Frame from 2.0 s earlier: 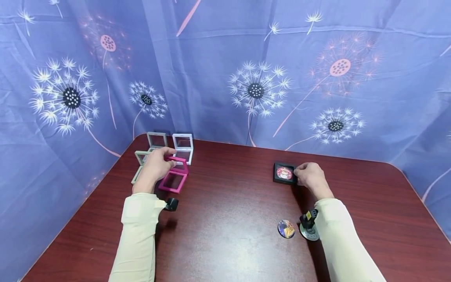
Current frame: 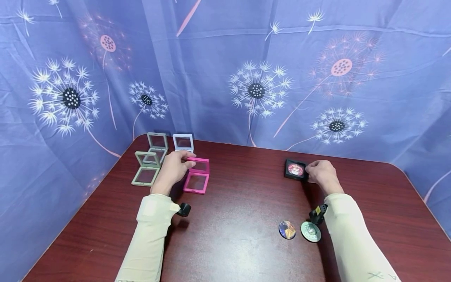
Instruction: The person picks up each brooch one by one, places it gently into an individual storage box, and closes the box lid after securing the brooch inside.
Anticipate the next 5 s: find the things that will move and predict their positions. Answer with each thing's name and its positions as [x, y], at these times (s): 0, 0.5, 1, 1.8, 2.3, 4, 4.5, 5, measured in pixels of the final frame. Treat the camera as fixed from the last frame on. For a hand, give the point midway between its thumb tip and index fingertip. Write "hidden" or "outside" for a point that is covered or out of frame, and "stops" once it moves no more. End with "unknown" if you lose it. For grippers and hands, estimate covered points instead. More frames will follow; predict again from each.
pink storage box: [197, 175] [204, 176] [213, 177] [228, 181] [234, 183] [242, 185] [245, 186] [250, 188]
black storage box with red brooch: [295, 170] [300, 169] [305, 168] [310, 167] [312, 165] [316, 162] stops
left hand: [197, 159] [202, 160] [212, 162] [226, 166] [231, 167] [239, 170] [242, 171] [248, 172]
right hand: [311, 170] [315, 169] [320, 169] [326, 169] [329, 168] unknown

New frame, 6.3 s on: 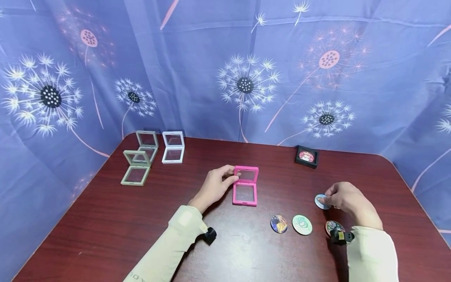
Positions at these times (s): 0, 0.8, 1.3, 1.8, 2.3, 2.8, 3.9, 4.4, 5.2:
light blue round brooch with yellow figure: [323, 201] [323, 201] [322, 201] [316, 197] [309, 192] [296, 188] [281, 184] [274, 185] [261, 188]
left hand: [241, 175] [243, 186] stops
right hand: [327, 201] [327, 201] [326, 200] [323, 196] [317, 191] [304, 187] [288, 181] [282, 182] [270, 185]

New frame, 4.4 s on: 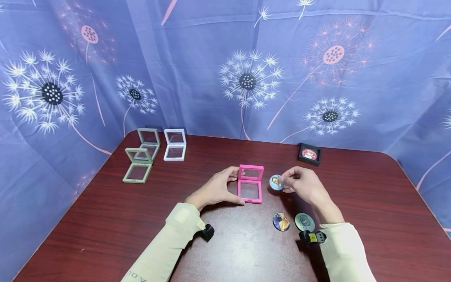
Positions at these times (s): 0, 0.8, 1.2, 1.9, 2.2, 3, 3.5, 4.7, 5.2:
light blue round brooch with yellow figure: [277, 183] [264, 186] [260, 187] [257, 190] stops
right hand: [284, 180] [272, 183] [269, 183] [264, 186] [264, 187] [265, 189] [265, 189] [269, 190] [269, 191]

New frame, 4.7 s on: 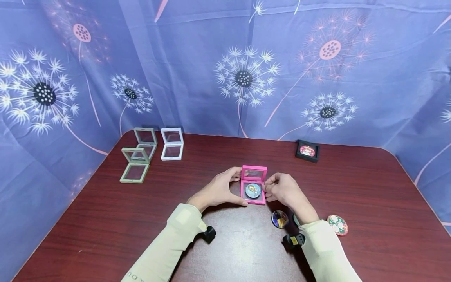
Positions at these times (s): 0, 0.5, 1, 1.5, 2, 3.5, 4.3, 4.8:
left hand: [250, 188] [250, 188] [249, 188] [250, 183] [247, 175] [249, 182] [249, 188] [249, 190]

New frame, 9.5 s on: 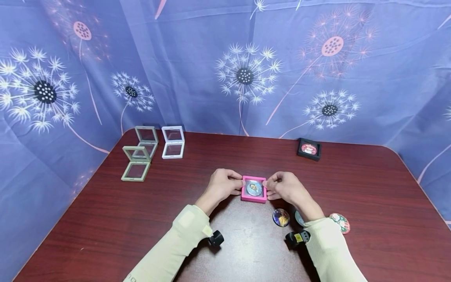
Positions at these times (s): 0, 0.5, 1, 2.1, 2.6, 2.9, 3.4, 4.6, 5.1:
pink storage box: [254, 189] [254, 189] [254, 189] [258, 185] [260, 183] [262, 181] [264, 179] [268, 173] [269, 170]
light blue round brooch with yellow figure: [254, 188] [254, 188] [254, 188] [258, 184] [260, 182] [262, 180] [265, 178] [268, 172] [270, 170]
left hand: [247, 181] [247, 181] [247, 181] [238, 173] [221, 160] [214, 155] [201, 148] [177, 142] [173, 140]
right hand: [269, 185] [268, 185] [269, 185] [273, 183] [276, 180] [277, 179] [279, 176] [282, 171] [282, 168]

